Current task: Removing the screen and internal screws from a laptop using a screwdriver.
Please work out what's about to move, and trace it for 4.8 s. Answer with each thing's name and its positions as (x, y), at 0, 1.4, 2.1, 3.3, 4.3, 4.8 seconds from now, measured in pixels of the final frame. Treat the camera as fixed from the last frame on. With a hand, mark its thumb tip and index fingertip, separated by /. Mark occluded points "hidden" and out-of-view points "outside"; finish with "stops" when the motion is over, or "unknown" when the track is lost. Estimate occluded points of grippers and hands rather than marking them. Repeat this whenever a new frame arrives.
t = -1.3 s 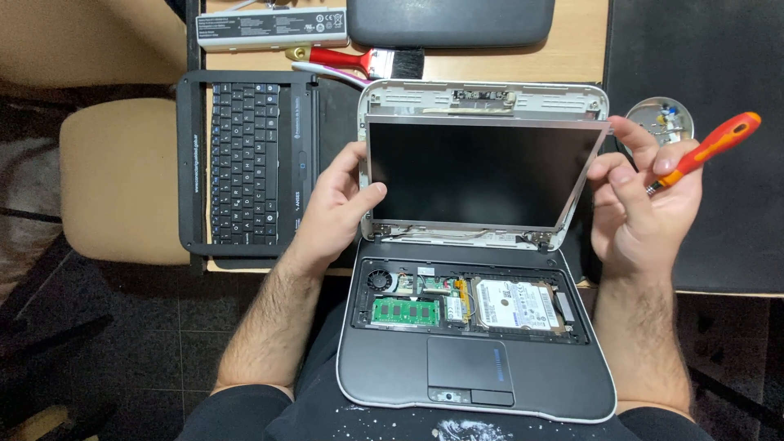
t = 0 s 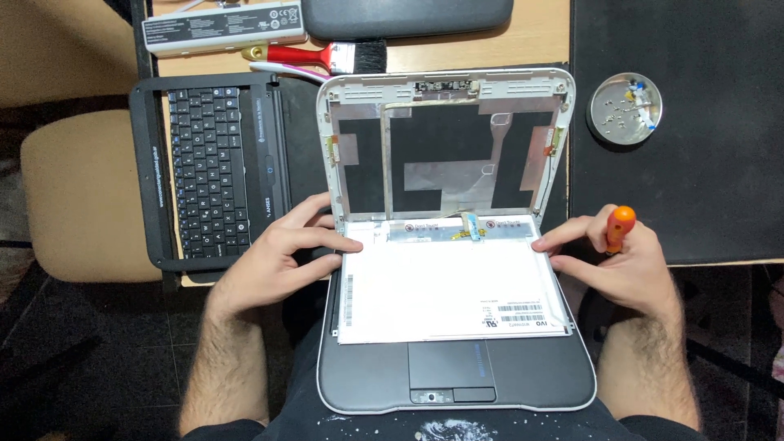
orange-red screwdriver: (617, 229) (541, 204) (541, 208) (536, 214) (534, 219) (535, 223)
left hand: (338, 259)/(361, 245) (466, 219)/(463, 224) (463, 220)/(462, 224) (463, 219)/(463, 222) (464, 218)/(467, 218) (464, 217)/(467, 216)
right hand: (554, 259)/(605, 250) (509, 225)/(545, 182) (511, 230)/(545, 188) (506, 232)/(539, 197) (502, 236)/(533, 207) (503, 240)/(535, 213)

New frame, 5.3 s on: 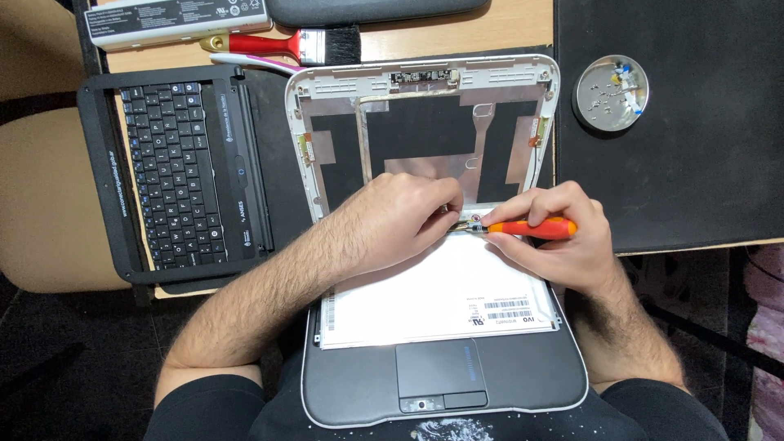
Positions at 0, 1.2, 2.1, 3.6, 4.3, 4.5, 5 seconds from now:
opened laptop: (432, 230) (432, 230) (432, 230) (419, 243) (416, 244) (415, 239) (410, 218)
LCD screen panel: (436, 279) (435, 277) (541, 178) outside outside stops
orange-red screwdriver: (524, 228) (551, 170) hidden hidden hidden hidden hidden
left hand: (450, 214)/(455, 213) (310, 248)/(345, 256) (350, 195)/(342, 158) (315, 180)/(308, 149) (312, 190)/(307, 146) (307, 205)/(307, 170) (279, 182)/(290, 144)
right hand: (493, 239)/(528, 221) (544, 184)/(569, 126) (591, 219)/(609, 165) (719, 143)/(745, 112) (715, 124)/(737, 101) (612, 199)/(611, 155) (588, 200)/(550, 139)

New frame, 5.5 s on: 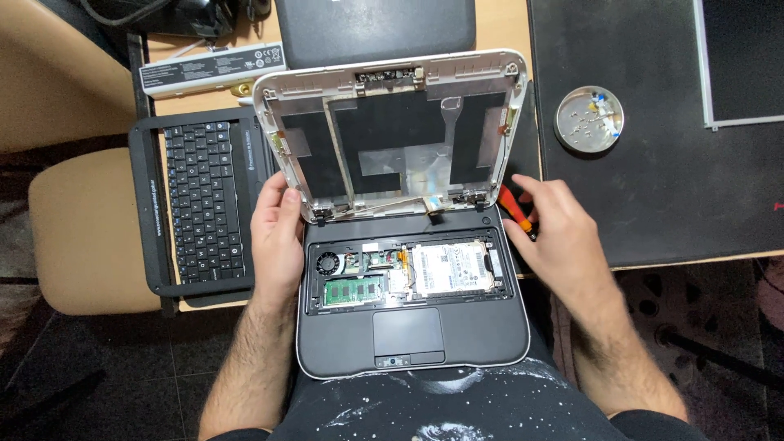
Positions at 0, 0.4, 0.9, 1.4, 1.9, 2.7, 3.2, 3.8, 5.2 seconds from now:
opened laptop: (404, 227) (404, 217) (413, 197) (420, 191) (413, 182) (416, 171) stops
orange-red screwdriver: (514, 211) (561, 195) (545, 197) (479, 208) (455, 201) (577, 168) (567, 165) (565, 160) (560, 164)
left hand: (286, 194)/(295, 171) (304, 249)/(289, 188) (317, 231)/(298, 172) (408, 222)/(372, 161) (421, 236)/(365, 148) (401, 236)/(369, 173) (413, 250)/(403, 194) (411, 259)/(401, 191) (409, 252)/(402, 194)
right hand: (510, 225)/(513, 174) (544, 189)/(546, 197) (529, 185)/(521, 181) (457, 203)/(483, 198) (437, 199)/(462, 191) (559, 158)/(572, 157) (538, 160)/(588, 147) (532, 154)/(588, 135) (530, 158)/(572, 147)

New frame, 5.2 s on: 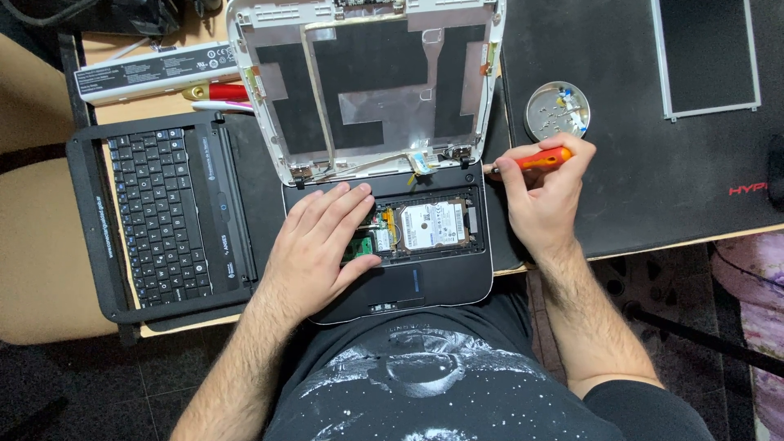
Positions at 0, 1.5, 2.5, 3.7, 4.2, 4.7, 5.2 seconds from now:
orange-red screwdriver: (532, 162) (528, 152) (538, 146) hidden hidden hidden hidden
left hand: (384, 258)/(373, 198) (382, 256)/(373, 198) (381, 255)/(373, 198) (381, 256)/(373, 198) (382, 253)/(372, 198) (380, 254)/(372, 199) (360, 244)/(362, 212)
right hand: (501, 156)/(542, 144) (496, 149)/(539, 135) (503, 146)/(544, 133) (499, 174)/(490, 166) (494, 176)/(484, 166) (489, 168)/(485, 165) (518, 189)/(514, 187)

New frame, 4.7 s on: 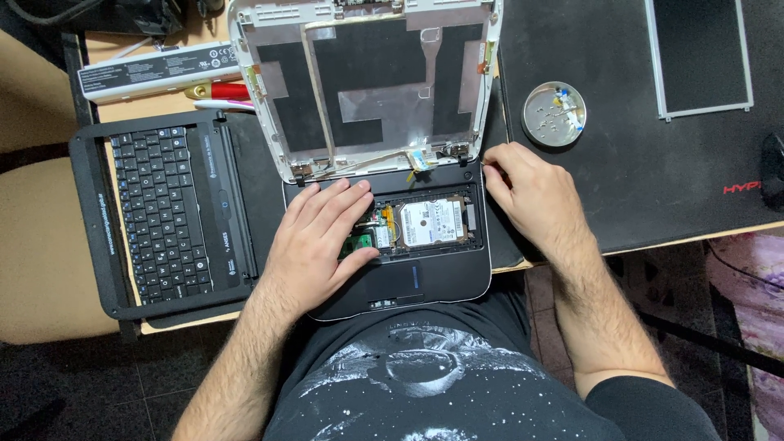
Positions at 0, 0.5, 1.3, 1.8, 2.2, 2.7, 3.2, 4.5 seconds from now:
orange-red screwdriver: hidden hidden (539, 220) (544, 198) (557, 202) (539, 211) (539, 205) (534, 209)
left hand: (380, 249)/(372, 194) (360, 239)/(362, 208) (366, 244)/(358, 206) stops
right hand: (488, 164)/(484, 162) (516, 185)/(513, 183) (523, 215)/(528, 180) (522, 194)/(544, 186) (529, 201)/(566, 179) (511, 208)/(549, 191) (512, 203)/(546, 190) (508, 206)/(540, 196)

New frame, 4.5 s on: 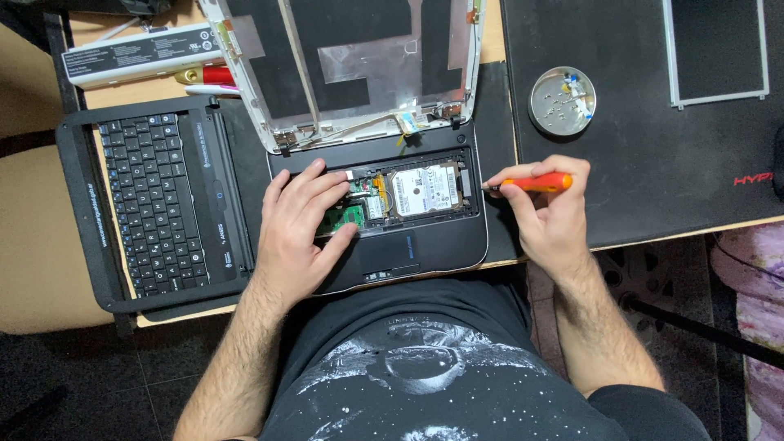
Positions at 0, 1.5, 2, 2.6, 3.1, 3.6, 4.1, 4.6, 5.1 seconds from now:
orange-red screwdriver: (530, 184) (507, 157) (485, 156) (490, 152) (487, 153) (490, 156) (496, 150) (491, 145) (498, 146)
left hand: (358, 223)/(350, 186) (347, 227)/(335, 193) (344, 226)/(336, 193) (344, 226)/(338, 194) (342, 228)/(335, 196) (341, 228)/(334, 195) (339, 215)/(332, 184) (342, 219)/(333, 186) (341, 220)/(334, 190)
right hand: (503, 182)/(536, 169) (479, 157)/(507, 139) (471, 164)/(474, 134) (497, 151)/(507, 138) (502, 145)/(484, 140) (512, 139)/(488, 123) (501, 143)/(510, 132) (511, 138)/(487, 123) (523, 133)/(500, 112)

